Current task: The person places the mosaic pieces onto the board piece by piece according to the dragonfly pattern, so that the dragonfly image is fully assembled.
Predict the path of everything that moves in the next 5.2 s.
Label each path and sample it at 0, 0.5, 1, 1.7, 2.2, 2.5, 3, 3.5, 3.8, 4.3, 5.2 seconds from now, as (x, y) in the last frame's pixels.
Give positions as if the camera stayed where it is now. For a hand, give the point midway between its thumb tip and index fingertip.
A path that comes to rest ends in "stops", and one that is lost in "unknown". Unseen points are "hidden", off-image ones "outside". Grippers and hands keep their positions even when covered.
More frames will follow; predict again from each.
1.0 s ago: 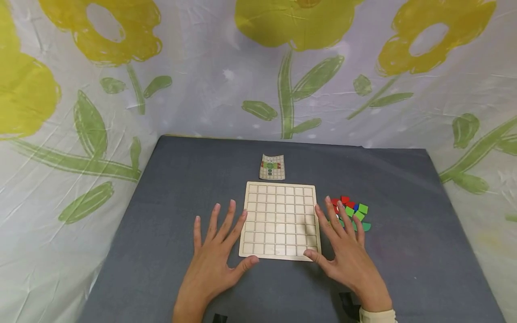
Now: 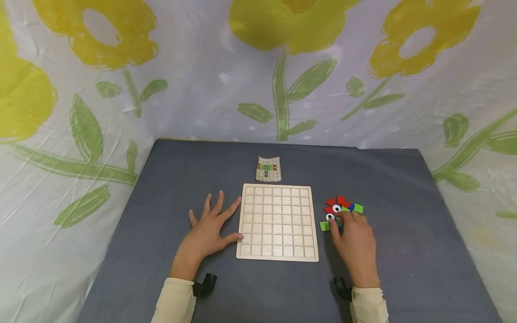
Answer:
white eye tile: (330, 217) (330, 217) (329, 218) (313, 214) (288, 205) (277, 201) (271, 200) (268, 198) stops
right hand: (327, 217) (324, 218) (324, 220) (306, 214) (282, 206) (273, 202) (266, 198) (263, 198) stops

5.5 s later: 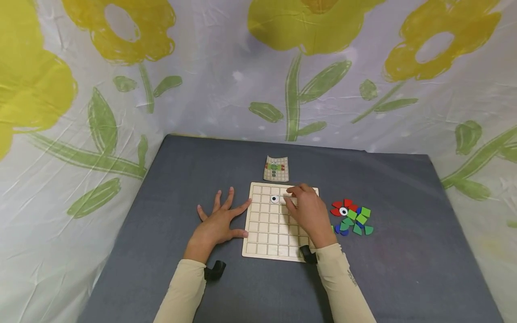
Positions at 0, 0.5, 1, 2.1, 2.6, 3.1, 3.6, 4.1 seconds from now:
white eye tile: (343, 211) (343, 211) (343, 211) (343, 209) (342, 206) (323, 202) (302, 198) (288, 199)
right hand: (280, 195) (311, 198) (338, 204) (336, 208) (334, 204) (319, 201) (298, 199) (286, 199)

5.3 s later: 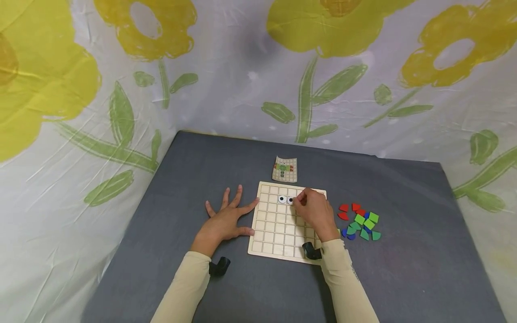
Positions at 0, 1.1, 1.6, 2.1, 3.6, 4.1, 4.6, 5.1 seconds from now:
dark green quarter-circle tile: (376, 236) (376, 236) (376, 236) (376, 236) (376, 236) (377, 234) (373, 228) (341, 213)
right hand: (289, 201) (290, 201) (303, 198) (319, 200) (372, 217) (367, 234) (364, 227) (334, 212)

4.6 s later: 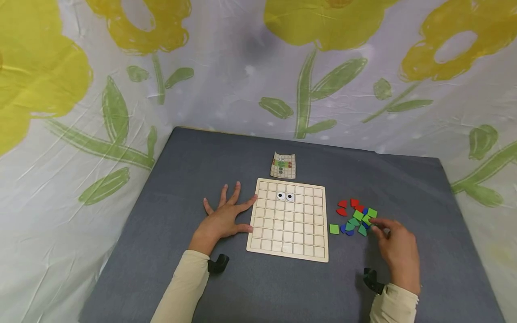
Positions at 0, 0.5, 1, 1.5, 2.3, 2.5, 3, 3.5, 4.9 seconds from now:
dark green quarter-circle tile: (372, 224) (340, 210) (313, 205) (288, 203) (280, 205) stops
right hand: (362, 224) (333, 208) (308, 203) (287, 201) (277, 204) (276, 205) (276, 204) (275, 205) (272, 208)

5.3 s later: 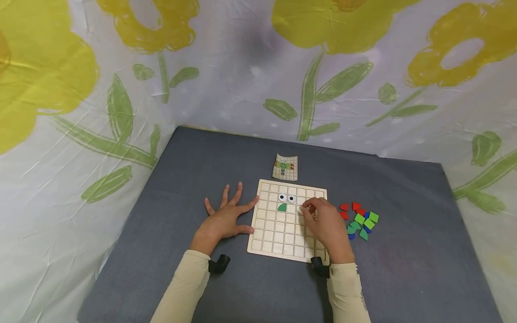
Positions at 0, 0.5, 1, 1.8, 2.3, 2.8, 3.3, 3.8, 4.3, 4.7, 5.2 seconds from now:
dark green quarter-circle tile: (364, 234) (364, 234) (364, 234) (364, 234) (362, 233) (362, 229) (333, 213) (304, 206) (291, 207) stops
right hand: (295, 208) (325, 213) (353, 223) (354, 233) (352, 233) (355, 230) (327, 214) (299, 206) (287, 206) stops

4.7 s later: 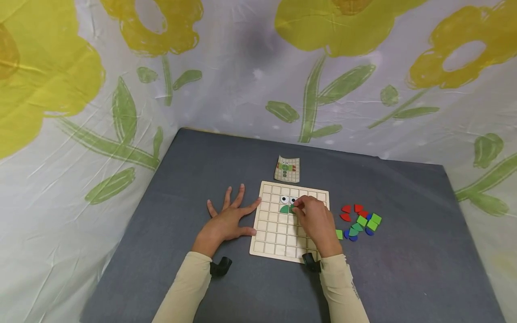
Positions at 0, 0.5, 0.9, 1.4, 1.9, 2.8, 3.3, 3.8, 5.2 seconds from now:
dark green quarter-circle tile: (357, 227) (357, 227) (357, 227) (357, 227) (357, 227) (357, 227) (357, 227) (357, 226) (340, 221)
right hand: (287, 209) (286, 209) (286, 210) (285, 211) (296, 208) (346, 219) (349, 225) (351, 226) (331, 220)

